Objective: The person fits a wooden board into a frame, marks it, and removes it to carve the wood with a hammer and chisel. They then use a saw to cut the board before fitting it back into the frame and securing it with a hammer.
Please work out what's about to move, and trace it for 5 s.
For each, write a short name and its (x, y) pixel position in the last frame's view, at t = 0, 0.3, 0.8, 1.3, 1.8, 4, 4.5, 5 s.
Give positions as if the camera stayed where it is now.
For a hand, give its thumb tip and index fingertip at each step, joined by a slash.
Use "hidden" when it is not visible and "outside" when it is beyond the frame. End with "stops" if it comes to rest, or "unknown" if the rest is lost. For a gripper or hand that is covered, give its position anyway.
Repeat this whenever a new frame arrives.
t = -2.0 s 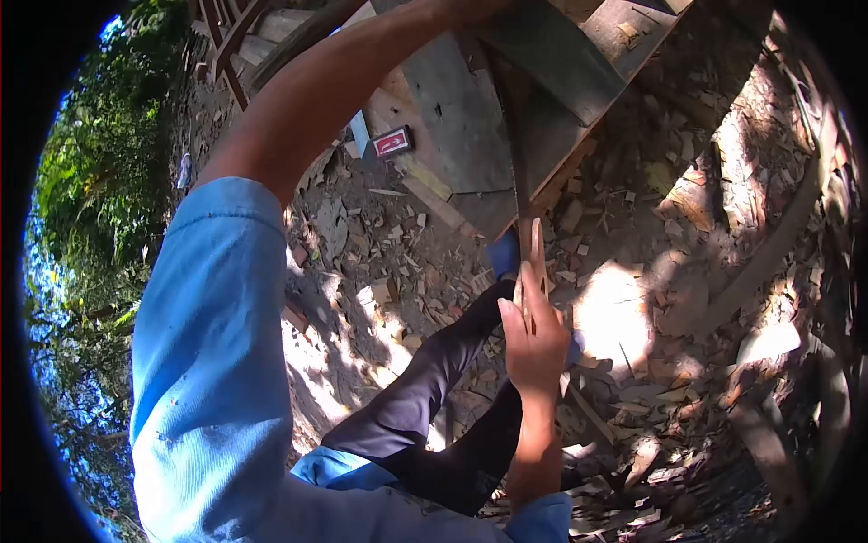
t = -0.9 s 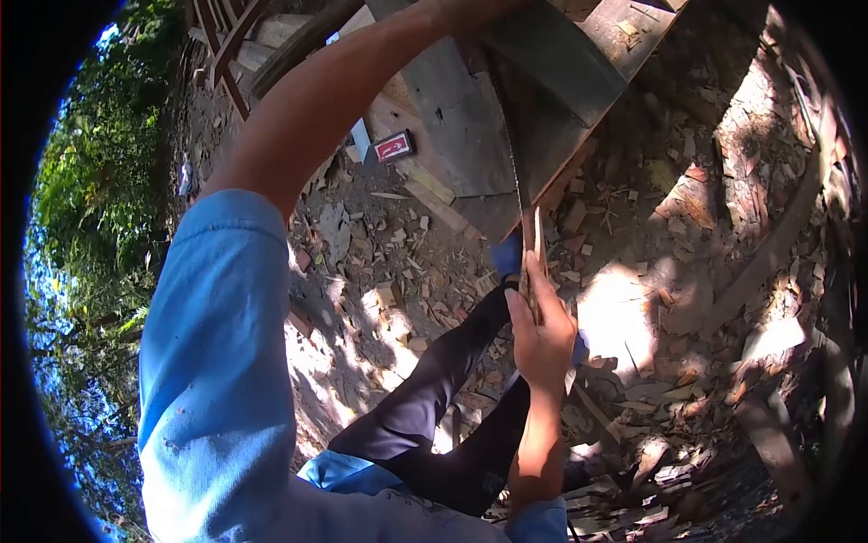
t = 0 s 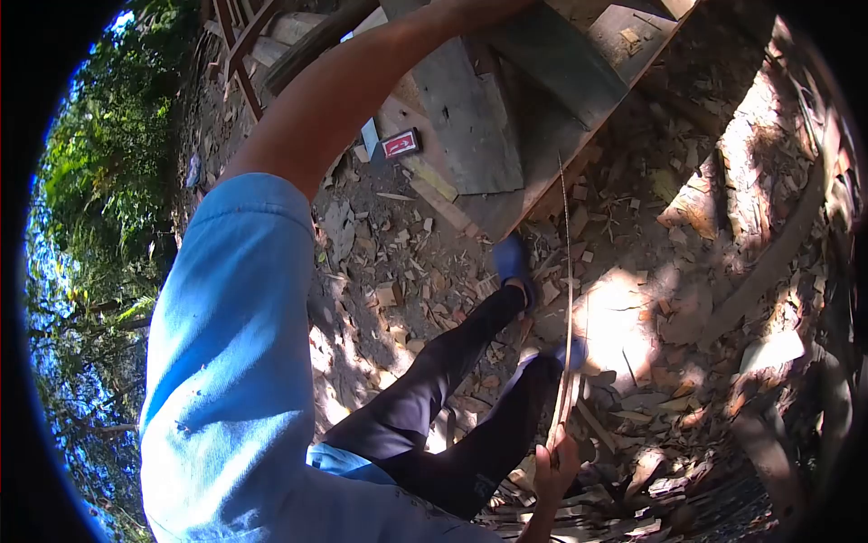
hand saw with wooden handle: (570, 305) (617, 278) (531, 251) (532, 225) (538, 234) hidden (671, 305) hidden
short dark notched wooden board: (559, 61) (556, 58) (558, 60) (553, 56) (550, 61) hidden (561, 66) (532, 27)
right hand: (536, 447)/(556, 427) (547, 459)/(570, 436) (520, 414)/(540, 389) (516, 388)/(538, 359) (500, 379)/(522, 351) unknown

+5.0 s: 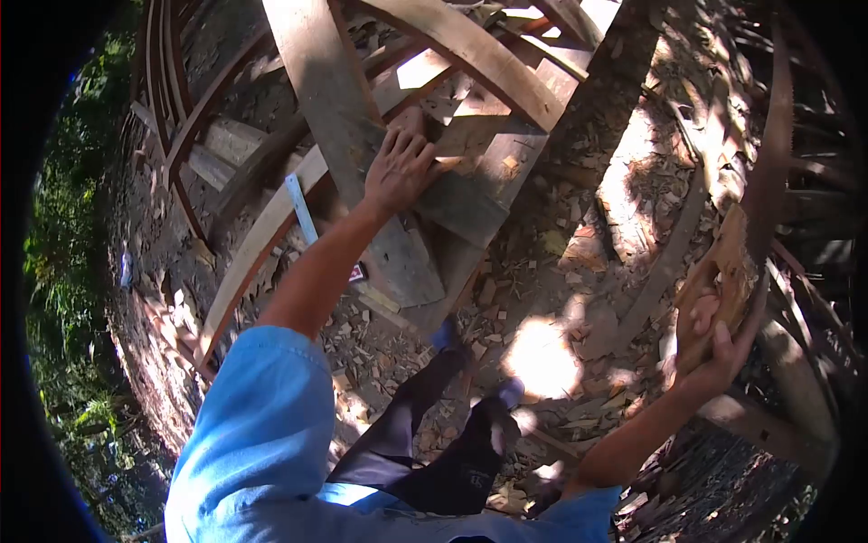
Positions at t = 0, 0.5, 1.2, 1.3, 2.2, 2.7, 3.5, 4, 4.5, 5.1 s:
hand saw with wooden handle: (766, 190) (567, 47) (548, 55) stops
short dark notched wooden board: (441, 194) (428, 175) (417, 166) (407, 163) (419, 173) (416, 177) (418, 177) (391, 175) (395, 171) (402, 178)
left hand: (443, 168)/(429, 153) (437, 153)/(423, 147) (405, 171)/(336, 182) (400, 164)/(331, 181) (475, 170)/(456, 155) (474, 174)/(451, 159) (477, 175)/(454, 163) (458, 149)/(467, 120) (386, 156)/(315, 176) (396, 158)/(322, 179)
right hand: (708, 326)/(732, 276) (614, 119)/(591, 82) (487, 115)/(486, 87) (449, 130)/(456, 98) (561, 213)/(539, 220) (563, 224)/(537, 231) (575, 233)/(550, 243) (441, 166)/(447, 168) (408, 166)/(432, 154) (408, 173)/(428, 156)

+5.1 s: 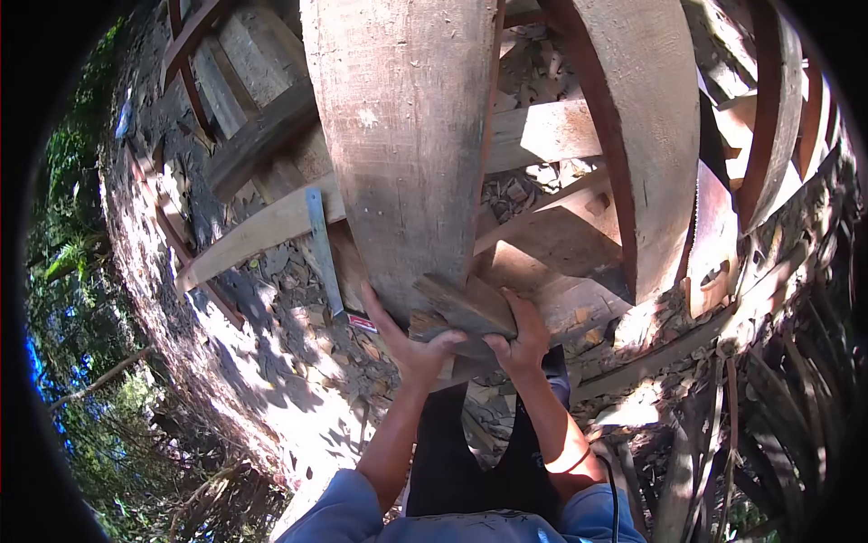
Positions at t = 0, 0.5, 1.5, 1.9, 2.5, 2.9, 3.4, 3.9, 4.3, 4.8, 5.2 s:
short dark notched wooden board: (464, 312) (455, 312) (452, 311) (452, 308) (461, 316) (464, 317) (461, 311) (433, 299) (442, 272) (460, 284) (455, 283)
left hand: (472, 343)/(362, 289) (448, 324)/(398, 306) (450, 323)/(410, 306) (444, 320)/(397, 295) (503, 382)/(466, 348) (518, 365)/(514, 311) (521, 365)/(517, 313) (514, 366)/(512, 315) (518, 309)/(517, 291) (515, 352)/(532, 309) (509, 362)/(510, 322)
right hand: (476, 340)/(507, 291) (474, 344)/(504, 298) (475, 342)/(511, 301) (474, 339)/(509, 297) (515, 325)/(532, 297) (617, 354)/(601, 345) (567, 307)/(560, 315) (572, 279)/(562, 292) (572, 187)/(545, 194) (530, 222)/(522, 236) (587, 282)/(582, 311)

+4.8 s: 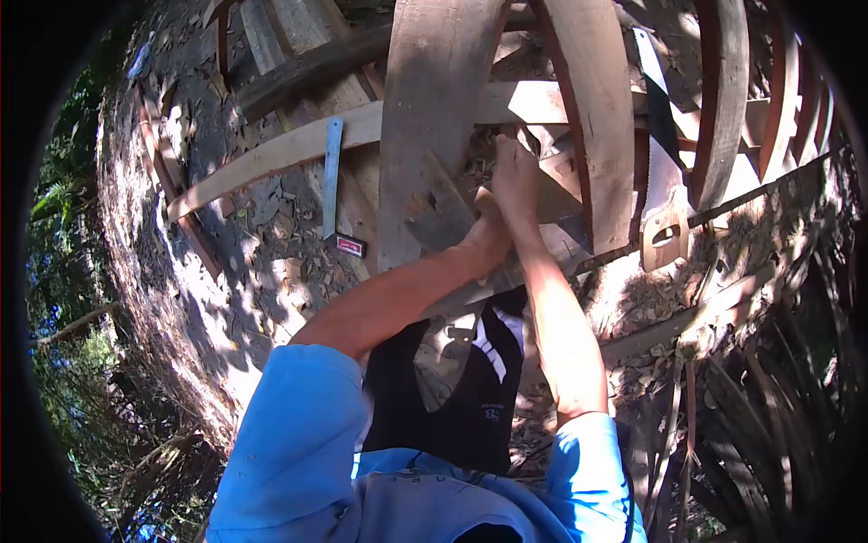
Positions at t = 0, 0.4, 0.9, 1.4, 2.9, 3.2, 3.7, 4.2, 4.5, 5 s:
short dark notched wooden board: (445, 210) (441, 206) (449, 221) (463, 243) stops
left hand: (485, 273)/(503, 239) (479, 281)/(484, 245) (482, 285)/(518, 242) (366, 435)/(356, 423) (466, 463)/(477, 464) (445, 458)/(459, 457) (437, 454)/(449, 453) (425, 440)/(436, 435) (425, 436)/(430, 425) (405, 411)/(403, 407)
right hand: (509, 141)/(501, 158) (551, 216)/(546, 239) (685, 331)/(670, 357) unknown

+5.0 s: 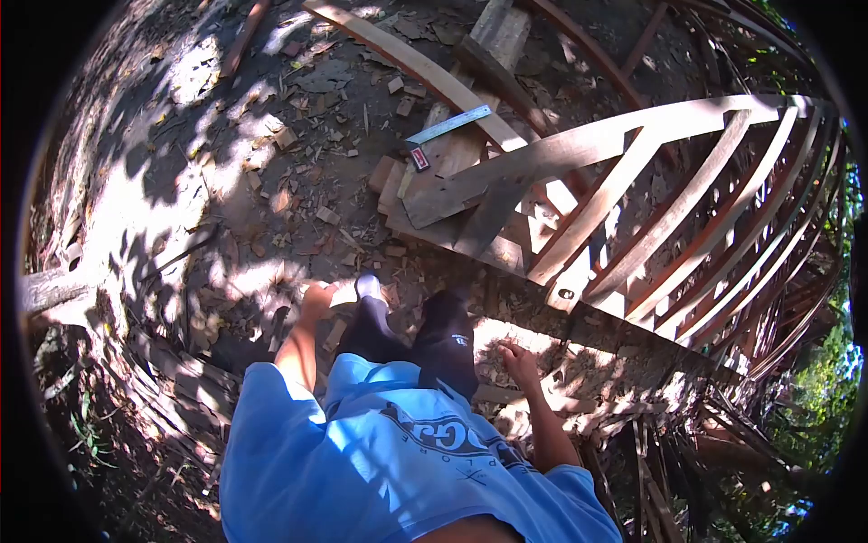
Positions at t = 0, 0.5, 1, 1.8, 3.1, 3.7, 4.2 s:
left hand: (338, 289)/(330, 289) (441, 199)/(432, 210) (464, 193)/(447, 204) (462, 198)/(443, 208) (266, 316)/(269, 323) (363, 293)/(353, 302) (358, 308)/(351, 312)
right hand: (501, 347)/(502, 350) (534, 301)/(530, 309) (531, 260)/(527, 268) (549, 252)/(543, 258) (458, 382)/(466, 382) (451, 411)/(450, 409) (475, 401)/(467, 405)

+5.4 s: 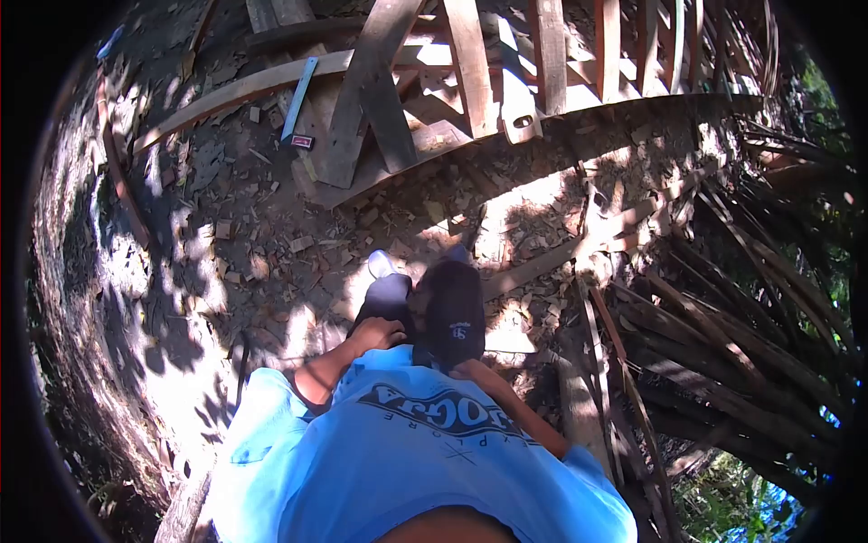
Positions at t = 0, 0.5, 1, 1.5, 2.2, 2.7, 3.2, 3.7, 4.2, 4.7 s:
short dark notched wooden board: (387, 119) (387, 119) (387, 119) (386, 121) (415, 129) (544, 202) (502, 233) (516, 217) stops
left hand: (405, 338)/(402, 335) (441, 338)/(433, 341) (500, 308)/(491, 320) (462, 195)/(466, 199) (440, 198)/(445, 196) (502, 192)/(513, 188) (497, 211)/(497, 213) (499, 214)/(501, 218) (496, 214)/(488, 216) (488, 220)/(477, 221)
right hand: (451, 367)/(460, 374) (499, 366)/(506, 375) (501, 269)/(511, 272) (407, 125)/(411, 107) (430, 139)/(428, 118) (537, 208)/(526, 200) (526, 244)/(514, 243) (537, 221)/(537, 221) (541, 211)/(549, 206) (582, 218)/(588, 219)

